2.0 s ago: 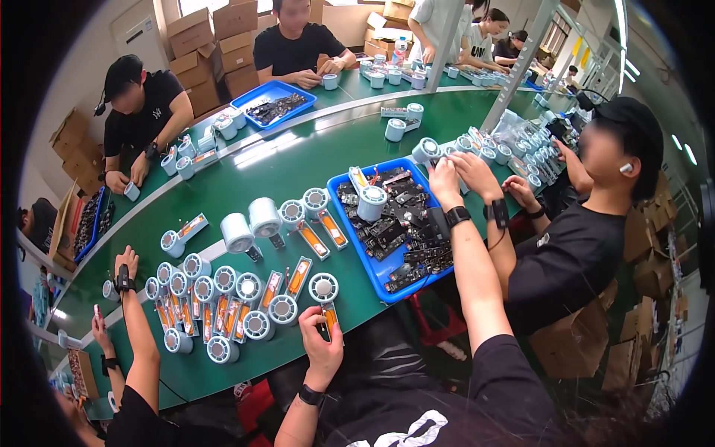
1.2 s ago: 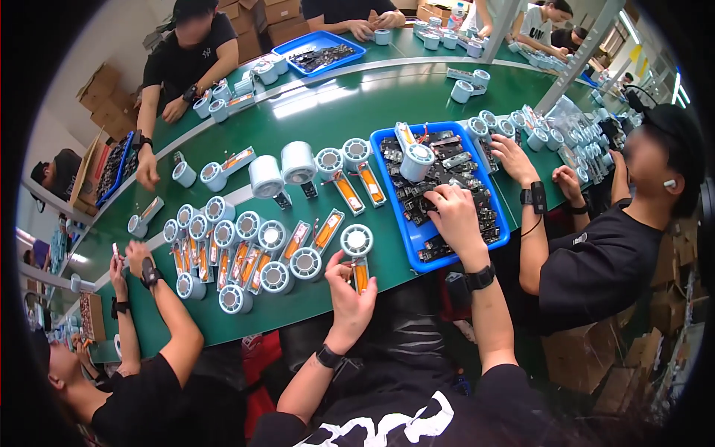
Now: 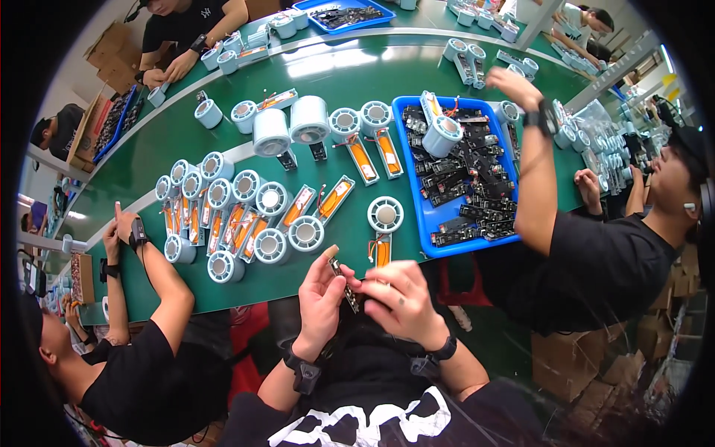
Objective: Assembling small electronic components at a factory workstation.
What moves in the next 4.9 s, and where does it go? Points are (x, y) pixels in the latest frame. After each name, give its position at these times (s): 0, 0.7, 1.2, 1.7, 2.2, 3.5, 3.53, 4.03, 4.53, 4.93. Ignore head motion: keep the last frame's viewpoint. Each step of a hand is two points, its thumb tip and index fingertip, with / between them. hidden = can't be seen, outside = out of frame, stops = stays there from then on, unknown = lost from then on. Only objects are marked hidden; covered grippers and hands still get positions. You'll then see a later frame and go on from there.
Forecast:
narrow black circuit board: (345, 285) (360, 277) (364, 270) (342, 262) (336, 257) (360, 250) stops
left hand: (343, 278)/(337, 248) (362, 270)/(359, 243) (365, 270)/(363, 241) (366, 261)/(359, 250) (359, 251)/(352, 239) (364, 256)/(363, 237) (364, 256)/(362, 237) (364, 254)/(365, 239) (363, 258)/(367, 239) (360, 260)/(366, 242)
right hand: (360, 299)/(364, 291) (386, 254)/(379, 246) (377, 259)/(370, 249) (372, 251)/(369, 242) (369, 254)/(367, 247) (335, 199)/(313, 192) (329, 189)/(301, 184) (320, 142)/(294, 135) (374, 253)/(370, 246) (373, 254)/(375, 248)

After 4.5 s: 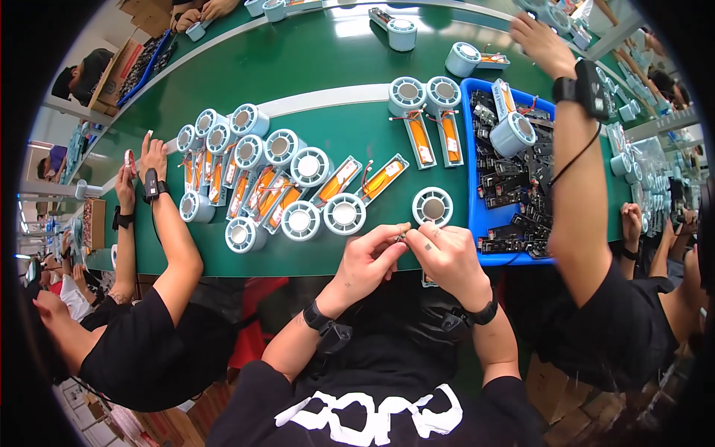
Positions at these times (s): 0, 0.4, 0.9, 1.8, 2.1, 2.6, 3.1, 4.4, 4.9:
narrow black circuit board: (400, 238) (400, 240) (405, 241) (372, 249) (395, 249) (399, 274) (462, 242) (448, 258) (450, 253)
left hand: (400, 247)/(408, 227) (397, 249)/(407, 230) (400, 249)/(412, 234) (384, 250)/(381, 238) (399, 256)/(399, 236) (399, 254)/(398, 232) (418, 249)/(432, 237) (439, 256)/(439, 247) (428, 262)/(434, 253)
right hand: (414, 245)/(412, 237) (412, 246)/(417, 240) (415, 243)/(418, 236) (562, 102)/(567, 104) (488, 201)/(491, 190) (397, 288)/(408, 256) (456, 265)/(458, 222) (446, 268)/(452, 244) (436, 254)/(452, 238)

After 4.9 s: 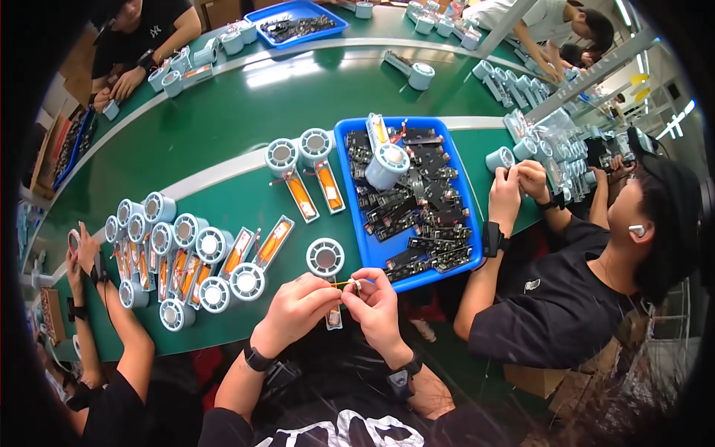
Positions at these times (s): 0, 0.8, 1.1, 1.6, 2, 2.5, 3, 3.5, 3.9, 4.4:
narrow black circuit board: (357, 287) (360, 292) (359, 292) (365, 289) (358, 296) (362, 290) (347, 291) (344, 295) (354, 287) (354, 295)
left hand: (338, 301)/(339, 292) (336, 294)/(337, 287) (335, 297)/(336, 289) (346, 290)/(345, 283) (347, 298)/(343, 290) (351, 294)/(347, 287) (340, 290)/(340, 281) (337, 294)/(340, 285) (344, 291)/(346, 280) (344, 296)/(344, 286)
right hand: (345, 292)/(356, 273) (341, 292)/(352, 276) (342, 292)/(352, 276) (351, 296)/(361, 276) (349, 305)/(357, 288) (354, 300)/(360, 284) (344, 301)/(348, 283) (339, 303)/(342, 285) (344, 300)/(346, 281) (341, 307)/(346, 286)

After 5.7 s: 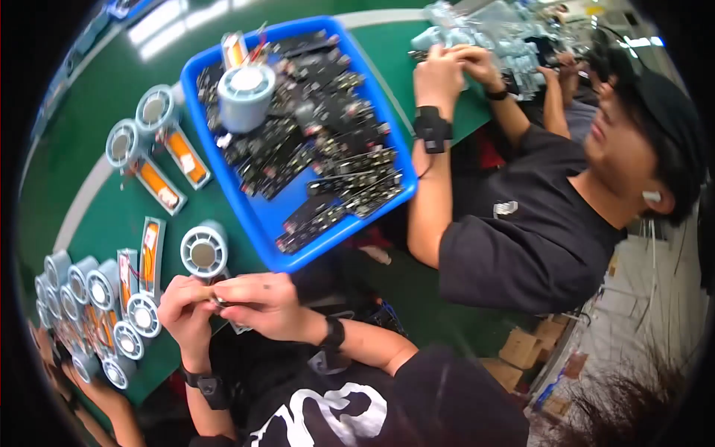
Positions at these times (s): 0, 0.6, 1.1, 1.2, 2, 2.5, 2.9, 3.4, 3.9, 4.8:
light blue open fan body with orange battery: (209, 258) (206, 246) stops
narrow black circuit board: (219, 302) (244, 255) (266, 260) (263, 257) (255, 267) (262, 267) (259, 265) (257, 262) (253, 269) (246, 262)
left hand: (229, 303)/(217, 289) (226, 264)/(213, 249) (242, 266)/(227, 256) (244, 266)/(229, 257) (240, 279)/(228, 266) (241, 276)/(233, 270) (237, 281)/(233, 269) (237, 279)/(232, 264) (231, 284)/(227, 272) (242, 272)/(221, 258)
right hand: (225, 315)/(219, 292) (232, 243)/(224, 226) (253, 266)/(257, 238) (249, 265)/(254, 237) (244, 279)/(243, 255) (262, 279)/(258, 257) (261, 275)/(253, 254) (258, 272)/(252, 250) (257, 280)/(246, 259) (250, 266)/(239, 251)

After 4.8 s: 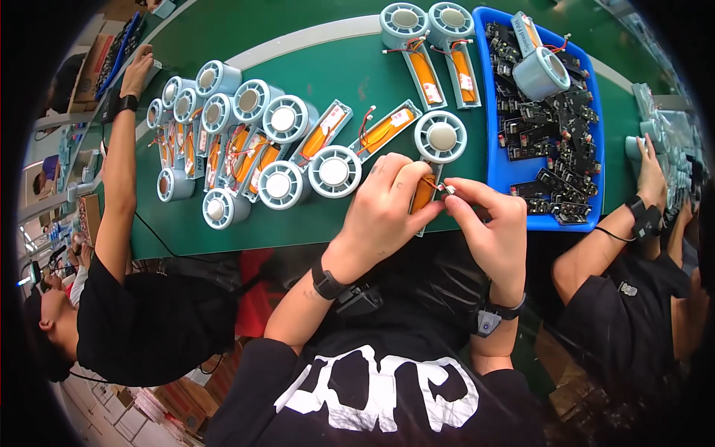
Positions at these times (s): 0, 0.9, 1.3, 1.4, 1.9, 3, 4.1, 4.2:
narrow black circuit board: (450, 191) (482, 203) (478, 202) (474, 201) (450, 206) (448, 186) (612, 14) (612, 14)
left hand: (435, 197)/(437, 172) (420, 171)/(426, 159) (423, 173)/(427, 159) (424, 177)/(428, 162) (422, 186)/(425, 168) (421, 207)/(423, 197) (434, 204)/(434, 196) (436, 204)/(436, 196)
right hand: (453, 197)/(450, 178) (449, 186)/(453, 175) (447, 185)/(454, 170) (446, 188)/(454, 172) (442, 183)/(453, 160) (445, 175)/(465, 164) (524, 7)/(553, 13) (526, 22)/(558, 23)

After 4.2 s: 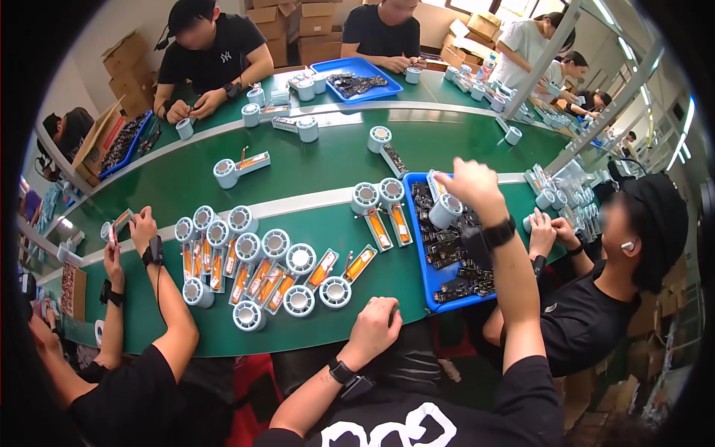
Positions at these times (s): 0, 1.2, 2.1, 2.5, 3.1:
light blue fan body with loose red wires: (444, 205) (388, 295) (398, 290) stops
left hand: (397, 311)/(396, 305) (389, 322)/(382, 301) (402, 326)/(393, 299) (394, 336)/(390, 311) (388, 343)/(392, 328)
right hand: (436, 177)/(457, 167) (397, 284)/(380, 277) (440, 255)/(443, 249) (454, 296)/(456, 289) (404, 319)/(403, 310)

